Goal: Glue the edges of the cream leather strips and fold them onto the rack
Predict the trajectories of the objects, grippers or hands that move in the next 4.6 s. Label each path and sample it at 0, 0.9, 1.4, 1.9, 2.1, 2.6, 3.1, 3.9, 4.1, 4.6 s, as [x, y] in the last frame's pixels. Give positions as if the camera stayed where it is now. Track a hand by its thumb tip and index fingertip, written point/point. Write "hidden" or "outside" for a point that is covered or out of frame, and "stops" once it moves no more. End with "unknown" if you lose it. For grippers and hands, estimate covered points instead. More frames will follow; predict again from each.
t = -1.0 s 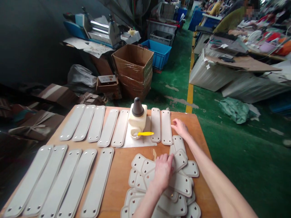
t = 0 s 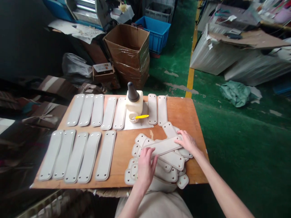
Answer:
bunch of cream leather strips: [155, 170] [151, 179] [155, 174] [155, 171] [157, 172] stops
cream leather strip: hidden hidden hidden [169, 154] [180, 139] [173, 110] stops
cream leather strip: hidden hidden [163, 157] [173, 147] [185, 140] [178, 118] [183, 112] [182, 114] stops
cream leather strip: [164, 146] [165, 147] [166, 153] [170, 150] [186, 134] [178, 113] [188, 107] [189, 114] [190, 115] [192, 116]
left hand: [156, 158]/[156, 153] [145, 187]/[145, 195] [150, 170]/[148, 169] [156, 170]/[152, 170] [156, 169]/[153, 169] [155, 168]/[153, 169] [155, 167]/[153, 168] [156, 167]/[153, 168] [157, 167]/[154, 168] [157, 182]/[153, 186]
right hand: [176, 141]/[177, 134] [177, 149]/[177, 149] [172, 155]/[173, 155] [176, 155]/[179, 153] [189, 139]/[190, 136] [178, 115]/[180, 114] [187, 111]/[186, 111] [188, 115]/[191, 116] [190, 117]/[193, 115] [171, 161]/[167, 146]

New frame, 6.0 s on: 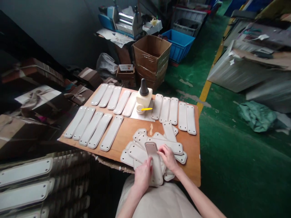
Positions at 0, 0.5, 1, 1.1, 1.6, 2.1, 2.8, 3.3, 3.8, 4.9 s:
bunch of cream leather strips: [151, 162] [152, 160] [153, 159] [149, 159] [152, 159] [148, 162] [141, 159] [142, 160] [137, 164] [135, 167]
cream leather strip: hidden hidden hidden hidden hidden hidden [154, 151] [153, 155] [159, 158] [194, 158]
cream leather strip: [167, 146] [167, 146] [167, 146] [167, 146] [172, 146] [178, 148] stops
left hand: [150, 167]/[151, 159] [152, 168]/[152, 162] [152, 166]/[151, 160] [152, 165]/[151, 160] [147, 172]/[144, 174] [145, 168]/[144, 167] [145, 164]/[142, 160] [142, 164]/[142, 161] [138, 169]/[134, 162] [136, 171]/[132, 163]
right hand: [158, 151]/[159, 153] [185, 155]/[185, 155] [198, 168]/[200, 170] [198, 167]/[200, 166] [185, 152]/[185, 148] [158, 152]/[160, 145] [151, 162]/[148, 154] [153, 154]/[152, 148] [163, 151]/[164, 148] [187, 147]/[190, 143]

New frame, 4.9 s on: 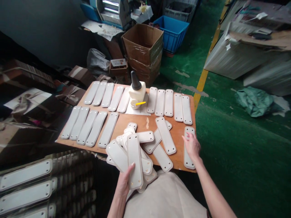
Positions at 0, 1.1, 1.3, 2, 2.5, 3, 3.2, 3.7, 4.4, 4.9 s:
bunch of cream leather strips: [133, 160] [133, 161] [132, 161] [124, 160] [119, 160] [119, 160] [118, 161] [117, 162] [108, 161] [105, 161]
cream leather strip: [162, 157] [162, 157] [162, 157] [162, 157] [148, 149] [169, 148] [167, 141] stops
cream leather strip: [157, 137] [157, 137] [156, 136] [153, 139] [156, 158] [171, 154] [169, 145] [156, 140] [154, 143] [154, 143]
cream leather strip: [143, 137] [143, 137] [143, 137] [143, 137] [143, 137] [143, 137] [143, 137] [143, 137] [139, 132] [144, 136]
left hand: [134, 164]/[130, 158] [134, 165]/[130, 158] [133, 165]/[130, 158] [123, 164]/[123, 157] [118, 163]/[120, 157] [117, 163]/[120, 157] [117, 163]/[119, 157] [114, 164]/[116, 158] [103, 166]/[109, 159] [99, 166]/[106, 158]
right hand: [182, 138]/[185, 134] [164, 139]/[166, 134] [158, 135]/[166, 128] [154, 138]/[157, 136] [159, 157]/[161, 157] [170, 152]/[174, 151] [169, 143]/[172, 144] [157, 138]/[161, 136] [143, 146]/[145, 140] [140, 146]/[143, 139]

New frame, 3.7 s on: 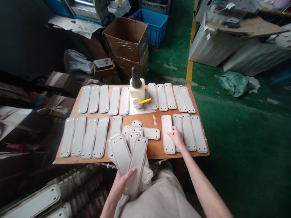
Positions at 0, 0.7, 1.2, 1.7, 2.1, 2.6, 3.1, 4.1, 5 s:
bunch of cream leather strips: [135, 165] [126, 167] [122, 168] [123, 171] [115, 182] [104, 189] [113, 173] [123, 161] [116, 163]
cream leather strip: [149, 133] [148, 130] [155, 133] [158, 137] stops
cream leather strip: hidden [122, 131] [122, 131] [122, 131] [125, 132] [118, 137] [118, 125] stops
cream leather strip: hidden hidden hidden hidden hidden hidden hidden [144, 137] [139, 134]
left hand: [134, 168]/[133, 161] [124, 172]/[125, 164] [119, 174]/[122, 164] [118, 184]/[123, 171] [105, 203]/[113, 187] [97, 203]/[104, 191] [110, 186]/[115, 171] [120, 166]/[121, 157] [114, 171]/[117, 159]
right hand: [168, 132]/[170, 129] [155, 143]/[156, 136] [153, 144]/[153, 136] [135, 140]/[135, 144] [128, 135]/[130, 135] [123, 140]/[126, 140] [118, 166]/[118, 167] [146, 137]/[150, 133] [124, 149]/[122, 150]

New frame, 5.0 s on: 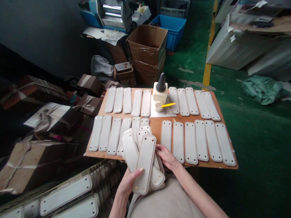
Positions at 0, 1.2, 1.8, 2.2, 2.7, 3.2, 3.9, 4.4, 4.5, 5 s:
bunch of cream leather strips: [144, 162] [134, 172] [134, 178] [138, 184] outside outside outside outside outside outside
cream leather strip: [166, 137] [166, 138] [165, 147] [165, 147] hidden hidden hidden hidden hidden hidden
left hand: [142, 169]/[141, 158] [132, 178]/[132, 167] [130, 185]/[135, 172] [117, 198]/[122, 181] outside/[108, 211] outside outside outside outside outside
right hand: [153, 150]/[150, 150] [153, 138]/[157, 131] [134, 172]/[133, 165] [144, 165]/[142, 159] [161, 145]/[158, 144] outside/[96, 217] outside outside/[81, 213] unknown

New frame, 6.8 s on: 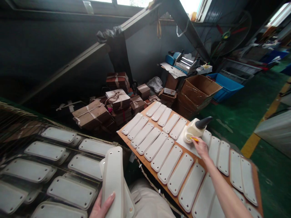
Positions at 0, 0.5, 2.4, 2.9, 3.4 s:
bunch of cream leather strips: [115, 188] [117, 186] [119, 199] outside outside
yellow glue brush: [195, 139] [198, 147] hidden hidden outside
left hand: [116, 191]/[110, 181] [119, 190]/[113, 178] [117, 198]/[114, 185] outside outside
right hand: [191, 139]/[191, 138] [195, 148]/[194, 146] unknown

